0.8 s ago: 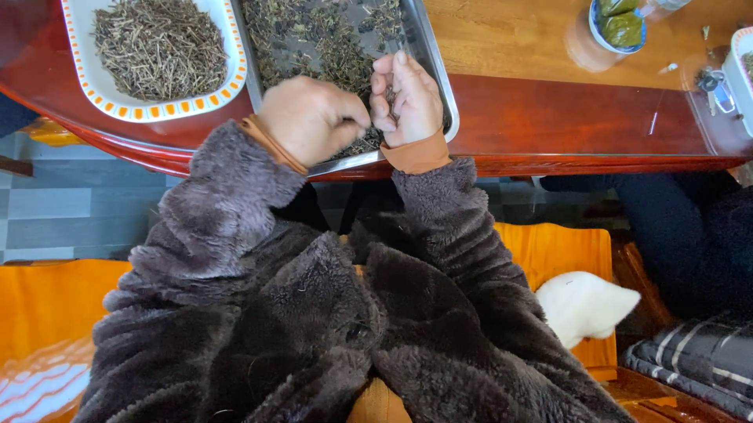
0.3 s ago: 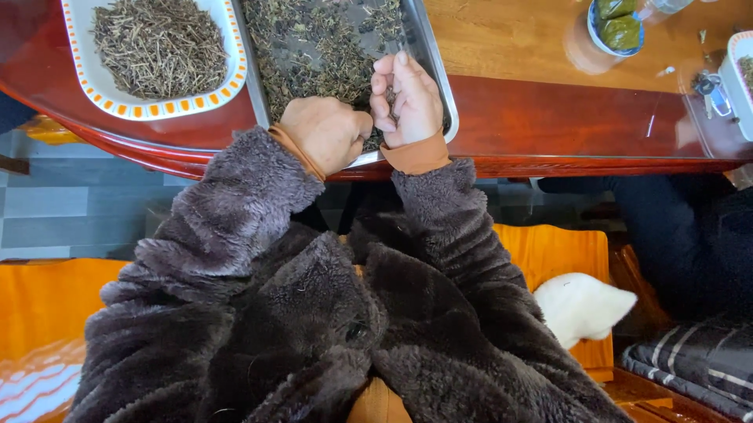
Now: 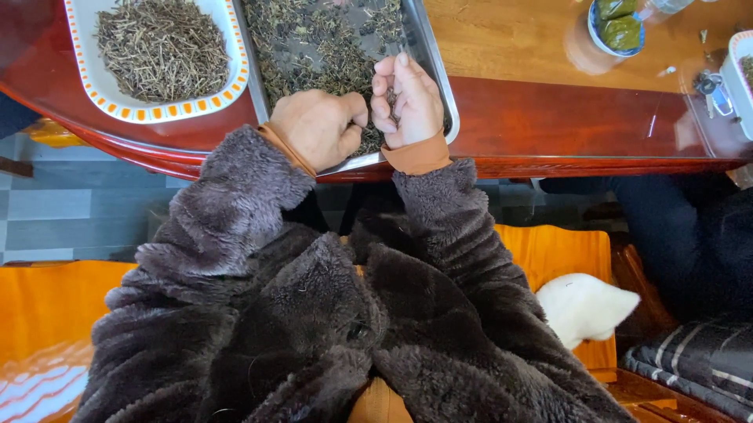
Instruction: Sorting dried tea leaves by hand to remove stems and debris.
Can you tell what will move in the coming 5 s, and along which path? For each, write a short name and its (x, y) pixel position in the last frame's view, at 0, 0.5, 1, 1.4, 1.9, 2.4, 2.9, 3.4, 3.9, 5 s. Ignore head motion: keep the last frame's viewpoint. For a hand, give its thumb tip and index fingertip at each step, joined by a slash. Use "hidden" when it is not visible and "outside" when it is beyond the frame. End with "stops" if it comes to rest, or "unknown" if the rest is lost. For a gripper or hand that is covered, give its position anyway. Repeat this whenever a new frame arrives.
left hand: (354, 123)/(359, 122) (287, 61)/(289, 60) (343, 61)/(327, 90) (352, 100)/(335, 91) (330, 82)/(330, 75) (310, 88)/(312, 87) (312, 101)/(317, 102) (319, 89)/(319, 90) (312, 71)/(314, 73) (324, 85)/(324, 88)
right hand: (401, 56)/(379, 69) (398, 58)/(378, 71) (398, 60)/(376, 74) (397, 61)/(375, 74) (399, 61)/(377, 75) (396, 62)/(373, 74) (396, 62)/(373, 76) (394, 63)/(374, 75) (365, 80)/(359, 79) (368, 78)/(361, 77)

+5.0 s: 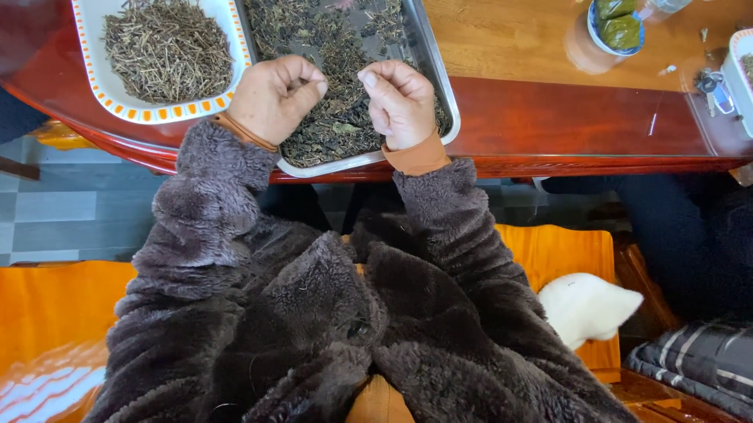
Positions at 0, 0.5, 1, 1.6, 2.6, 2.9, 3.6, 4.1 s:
left hand: (325, 84)/(325, 88) (291, 63)/(291, 75) (287, 52)/(290, 67) (293, 44)/(297, 72) (293, 41)/(290, 81) (297, 25)/(301, 25) (286, 64)/(288, 64) (293, 58)/(290, 50)
right hand: (368, 77)/(362, 76) (376, 85)/(371, 84) (372, 95)/(368, 81) (376, 88)/(371, 94) (388, 76)/(378, 61) (395, 75)/(389, 67) stops

